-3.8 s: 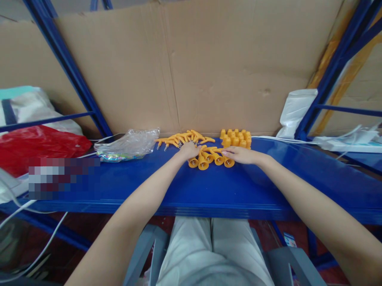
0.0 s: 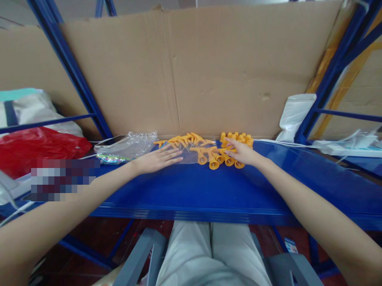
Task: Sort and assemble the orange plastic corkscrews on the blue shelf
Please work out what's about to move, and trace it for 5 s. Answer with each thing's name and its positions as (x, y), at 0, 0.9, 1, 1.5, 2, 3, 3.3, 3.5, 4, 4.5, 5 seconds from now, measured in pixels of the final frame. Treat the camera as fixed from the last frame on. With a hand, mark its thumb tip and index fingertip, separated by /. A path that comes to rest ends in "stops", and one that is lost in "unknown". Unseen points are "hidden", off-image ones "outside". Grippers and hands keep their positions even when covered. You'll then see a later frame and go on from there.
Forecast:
orange plastic corkscrew: (211, 158) (211, 158) (211, 158) (211, 158) (211, 158) (211, 158) (211, 158) (211, 158) (220, 161) (226, 162) (227, 162)
orange plastic corkscrew: (237, 161) hidden hidden hidden hidden (242, 160) (241, 155) (240, 151) (237, 142) (238, 136) (221, 143)
orange plastic corkscrew: (201, 155) (201, 155) (201, 155) (201, 155) (201, 155) (201, 155) (201, 155) (203, 155) (211, 157) (217, 157) (217, 158)
orange plastic corkscrew: (217, 156) (217, 156) (217, 156) (217, 156) (217, 156) (217, 156) (217, 156) (217, 156) (226, 158) (232, 158) (233, 159)
orange plastic corkscrew: (226, 157) (226, 157) (226, 157) (226, 157) (226, 157) (226, 157) (226, 157) (226, 157) (235, 159) (241, 159) (242, 162)
clear plastic bag with colorful header: (176, 156) (180, 159) (180, 159) (175, 157) (174, 158) (170, 159) (166, 165) (168, 164) (176, 160) (182, 159) (181, 163)
left hand: (166, 160)/(182, 161) (201, 150)/(212, 146) (202, 151)/(214, 148) (201, 155)/(213, 154) (203, 153)/(206, 155) (199, 154)/(201, 155) (192, 157)/(194, 160) (193, 160)/(197, 162) (201, 161)/(204, 164) (208, 160)/(212, 163) (203, 161)/(208, 165)
right hand: (225, 150)/(220, 139) (218, 156)/(212, 153) (218, 156)/(212, 153) (218, 156)/(214, 158) (219, 155)/(214, 155) (239, 163)/(234, 158) unknown

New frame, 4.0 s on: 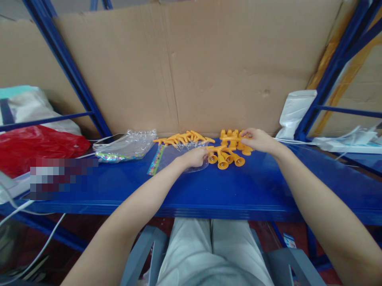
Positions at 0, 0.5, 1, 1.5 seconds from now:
orange plastic corkscrew: (236, 139) (237, 133) (220, 140) (221, 146)
left hand: (201, 158)/(204, 162) (207, 158)/(212, 161) (203, 159)/(208, 162) (202, 151)/(206, 156)
right hand: (242, 140)/(240, 138) (242, 136)/(242, 133) (224, 142)/(222, 137) (223, 147)/(220, 143)

